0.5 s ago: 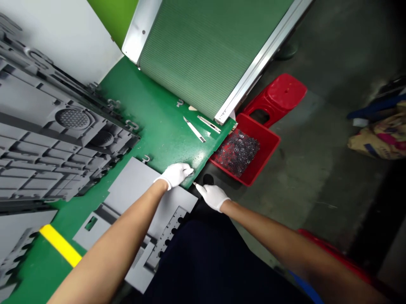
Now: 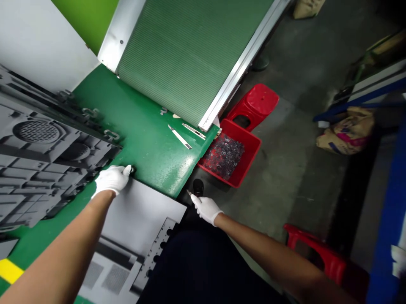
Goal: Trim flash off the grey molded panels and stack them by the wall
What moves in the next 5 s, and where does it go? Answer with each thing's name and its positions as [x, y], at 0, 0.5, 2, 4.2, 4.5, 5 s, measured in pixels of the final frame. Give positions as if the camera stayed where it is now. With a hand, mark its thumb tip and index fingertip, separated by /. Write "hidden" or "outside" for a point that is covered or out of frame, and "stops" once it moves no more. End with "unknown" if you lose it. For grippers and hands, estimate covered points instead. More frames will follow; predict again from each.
grey molded panel: [127, 241] [128, 251] [123, 253] outside hidden outside
red and black side cutters: hidden hidden [147, 190] [136, 191] stops
white utility knife: [180, 138] [180, 138] [180, 138] [163, 142] [109, 197] outside
left hand: [132, 165]/[125, 173] [155, 175]/[147, 183] [152, 177]/[145, 183] unknown

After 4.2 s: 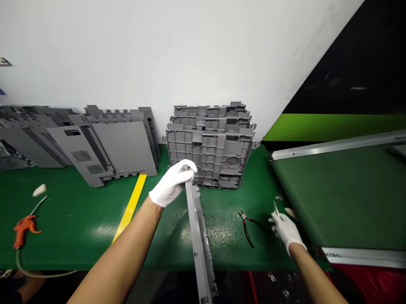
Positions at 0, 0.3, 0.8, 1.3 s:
grey molded panel: [199, 241] [191, 242] [190, 262] [196, 275]
white utility knife: [277, 215] [252, 221] outside outside
left hand: [195, 174]/[196, 172] [185, 181]/[191, 169] [192, 176]/[188, 175] [189, 170]/[189, 180]
right hand: [271, 209]/[268, 212] [245, 213]/[242, 225] outside outside

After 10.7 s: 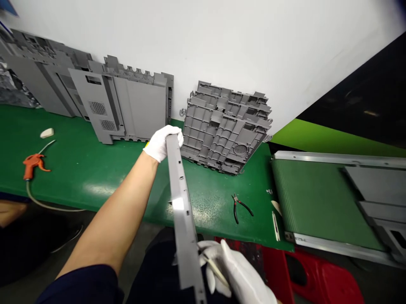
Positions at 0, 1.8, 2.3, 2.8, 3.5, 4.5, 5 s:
grey molded panel: [182, 211] [188, 205] [188, 205] [187, 207] [186, 200] [190, 200] [191, 200]
white utility knife: [214, 268] hidden hidden [222, 241] [200, 142] stops
left hand: [182, 130]/[178, 139] [191, 131]/[187, 135] [192, 131]/[186, 135] [189, 131]/[184, 136] [197, 126]/[191, 138] [198, 128]/[195, 136] [200, 128]/[195, 136]

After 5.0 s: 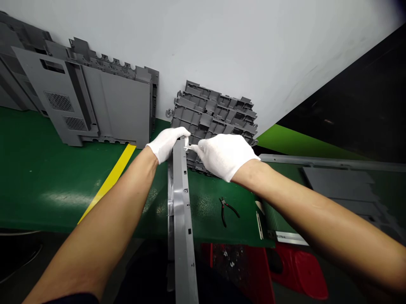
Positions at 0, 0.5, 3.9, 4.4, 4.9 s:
red and black side cutters: [226, 209] [226, 209] [226, 209] [226, 203] [241, 247]
white utility knife: [192, 148] [193, 150] [241, 202] [249, 198] [249, 198]
right hand: [194, 151]/[205, 155] [195, 153]/[206, 157] [241, 199]/[239, 203] [225, 213]/[230, 199] [241, 251]/[238, 246]

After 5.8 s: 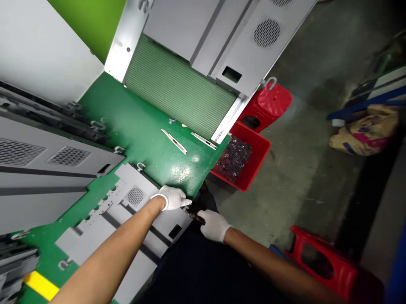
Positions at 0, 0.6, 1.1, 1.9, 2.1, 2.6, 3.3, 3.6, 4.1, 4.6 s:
red and black side cutters: [196, 217] [196, 216] [195, 211] [198, 207] [206, 205] [213, 200] [161, 188] [145, 190] stops
grey molded panel: [124, 232] [125, 229] [125, 230] [124, 234] [124, 235] [132, 235] [145, 250] [145, 247] [147, 245] [147, 244]
right hand: [204, 225]/[200, 223] [198, 218]/[200, 220] [203, 215]/[203, 214] [203, 213]/[205, 211] [206, 211]/[209, 211] [213, 209]/[215, 214] [156, 194]/[169, 196] [137, 195]/[154, 195] stops

